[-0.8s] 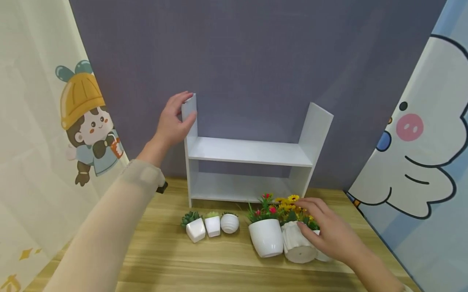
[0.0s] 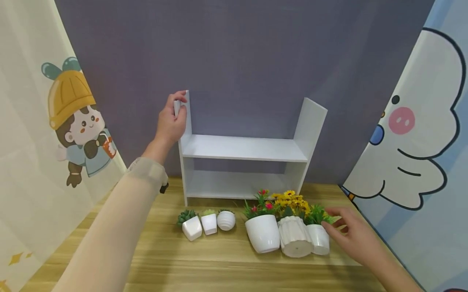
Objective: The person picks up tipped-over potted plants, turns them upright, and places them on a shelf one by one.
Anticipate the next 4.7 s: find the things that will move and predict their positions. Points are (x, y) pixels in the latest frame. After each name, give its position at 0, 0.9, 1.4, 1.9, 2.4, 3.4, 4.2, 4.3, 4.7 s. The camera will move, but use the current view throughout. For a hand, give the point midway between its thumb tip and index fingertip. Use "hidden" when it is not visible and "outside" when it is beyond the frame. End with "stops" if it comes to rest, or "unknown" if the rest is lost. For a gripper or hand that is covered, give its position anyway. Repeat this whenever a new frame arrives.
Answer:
right hand: (327, 219) (332, 241) (330, 237) (331, 234) (334, 234) (329, 233) (330, 232) stops

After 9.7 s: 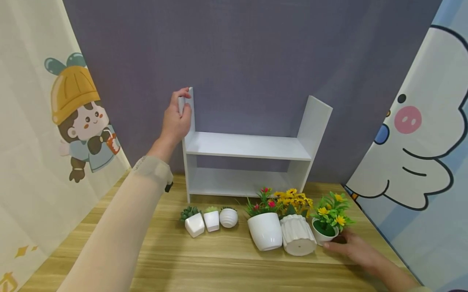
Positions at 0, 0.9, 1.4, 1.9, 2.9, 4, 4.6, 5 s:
small white pot with green leaves and yellow flowers: (329, 220) (329, 220) (334, 214) (337, 201) (311, 192) (261, 174) (246, 155) (235, 142)
right hand: (331, 234) (332, 234) (337, 226) (336, 214) (309, 210) (261, 192) (244, 172) (235, 164)

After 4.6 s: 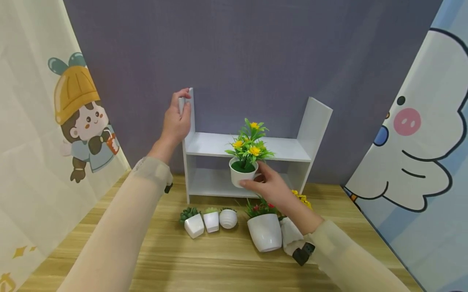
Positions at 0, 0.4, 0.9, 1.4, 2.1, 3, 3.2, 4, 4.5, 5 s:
small white pot with green leaves and yellow flowers: (246, 156) (236, 143) (226, 135) (219, 130) (216, 126) stops
right hand: (245, 173) (236, 165) (226, 156) (219, 151) (219, 143) (216, 143) (215, 143) (216, 144) (226, 142) (249, 160)

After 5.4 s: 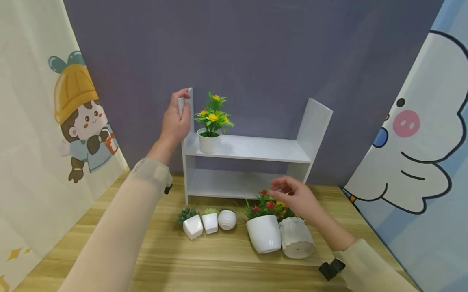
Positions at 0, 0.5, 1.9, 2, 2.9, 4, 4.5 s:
right hand: (272, 190) (294, 214) (301, 233) (301, 232) (305, 232) (309, 237) (310, 242)

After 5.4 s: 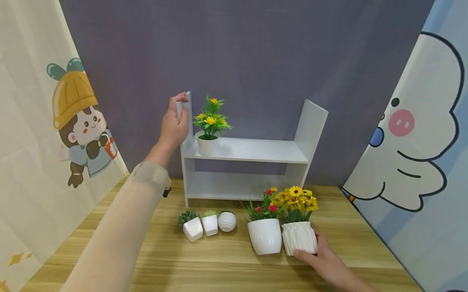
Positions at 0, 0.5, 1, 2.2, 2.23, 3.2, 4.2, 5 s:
ribbed white pot with yellow daisies: (298, 221) (300, 221) (299, 220) (302, 215) stops

